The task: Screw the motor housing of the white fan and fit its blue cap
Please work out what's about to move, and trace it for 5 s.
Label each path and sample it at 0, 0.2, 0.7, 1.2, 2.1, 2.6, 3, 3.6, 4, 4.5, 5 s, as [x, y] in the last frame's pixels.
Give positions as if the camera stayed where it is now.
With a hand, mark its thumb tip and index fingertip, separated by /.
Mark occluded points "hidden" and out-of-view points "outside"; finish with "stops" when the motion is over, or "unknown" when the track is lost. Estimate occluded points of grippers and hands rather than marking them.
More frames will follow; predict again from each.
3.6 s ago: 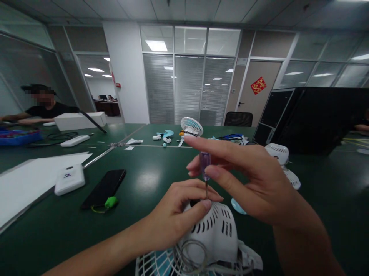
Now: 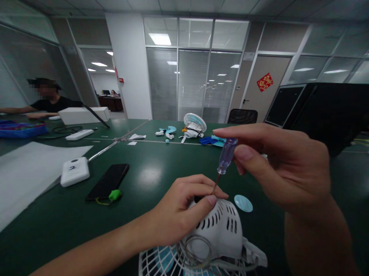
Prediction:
purple-handled screwdriver: [223, 168] [227, 169] [228, 170] [225, 168] [226, 166] [224, 164] [221, 164] [227, 169] [224, 168] [238, 172] [223, 169]
right hand: [229, 147]/[215, 140] [226, 150]/[230, 147] [219, 163]/[237, 141] [226, 159]/[209, 141] [231, 152]/[209, 135] [229, 149]/[226, 137] [228, 150]/[221, 137] [234, 149]/[236, 135] [227, 155]/[225, 141] [219, 169]/[215, 151] [223, 164]/[228, 141]

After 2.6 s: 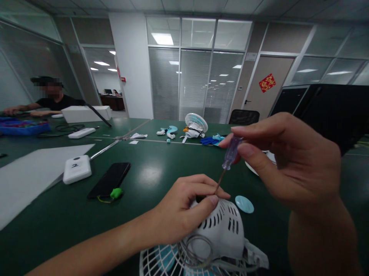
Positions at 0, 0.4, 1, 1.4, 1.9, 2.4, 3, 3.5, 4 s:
white desk fan: [208, 242] [207, 242] [207, 242] [207, 242] [207, 243] [207, 242] [202, 247] [198, 244] [197, 245]
purple-handled screwdriver: [227, 164] [224, 164] [231, 169] [227, 168] [242, 172] [226, 169] [268, 148] [257, 183] [262, 199]
right hand: [232, 149]/[230, 138] [231, 150]/[225, 137] [237, 149]/[241, 135] [230, 155]/[229, 141] [222, 169]/[218, 151] [226, 164]/[232, 141] [275, 130]/[298, 128] [254, 185]/[266, 195] [248, 199]/[249, 195]

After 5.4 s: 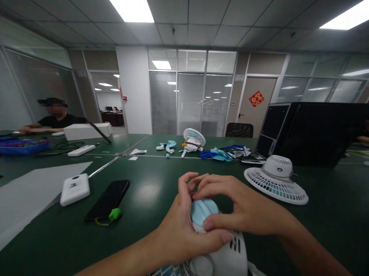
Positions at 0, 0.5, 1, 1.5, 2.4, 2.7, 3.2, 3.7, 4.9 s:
white desk fan: [210, 257] [211, 260] [214, 251] [209, 245] [212, 242] [215, 241] [212, 255] [211, 268] outside
round light blue cap: [204, 212] [206, 216] [205, 216] [205, 215] [204, 213] [208, 216] [208, 218] [206, 216] [221, 230]
left hand: [230, 236]/[200, 176] [232, 239]/[201, 177] [231, 243]/[201, 176] [228, 245]/[201, 178] [228, 244]/[201, 177] [231, 250]/[201, 177] [231, 253]/[202, 179] [231, 244]/[205, 180] [197, 187]/[207, 182]
right hand: [201, 236]/[192, 209] [199, 227]/[200, 209] [196, 224]/[207, 213] [203, 220]/[198, 205] [211, 223]/[199, 217] [204, 235]/[197, 209] [203, 220]/[202, 213] [204, 209]/[218, 214] outside/[201, 222]

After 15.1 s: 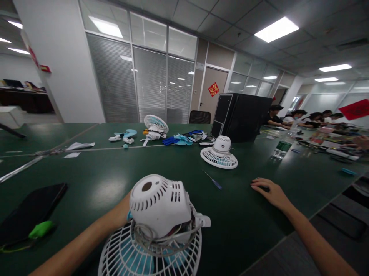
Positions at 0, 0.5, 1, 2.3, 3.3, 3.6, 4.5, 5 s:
white desk fan: hidden hidden hidden [168, 225] [163, 229] stops
round light blue cap: [264, 189] [231, 203] [208, 205] stops
small metal screw: hidden hidden [193, 170] [175, 176] hidden hidden hidden hidden
right hand: [251, 186]/[251, 187] [222, 206]/[222, 208] [191, 170]/[193, 168] [175, 176]/[175, 178] [167, 187]/[174, 185] [163, 190]/[173, 187] [167, 181]/[177, 193] [168, 184]/[180, 189]

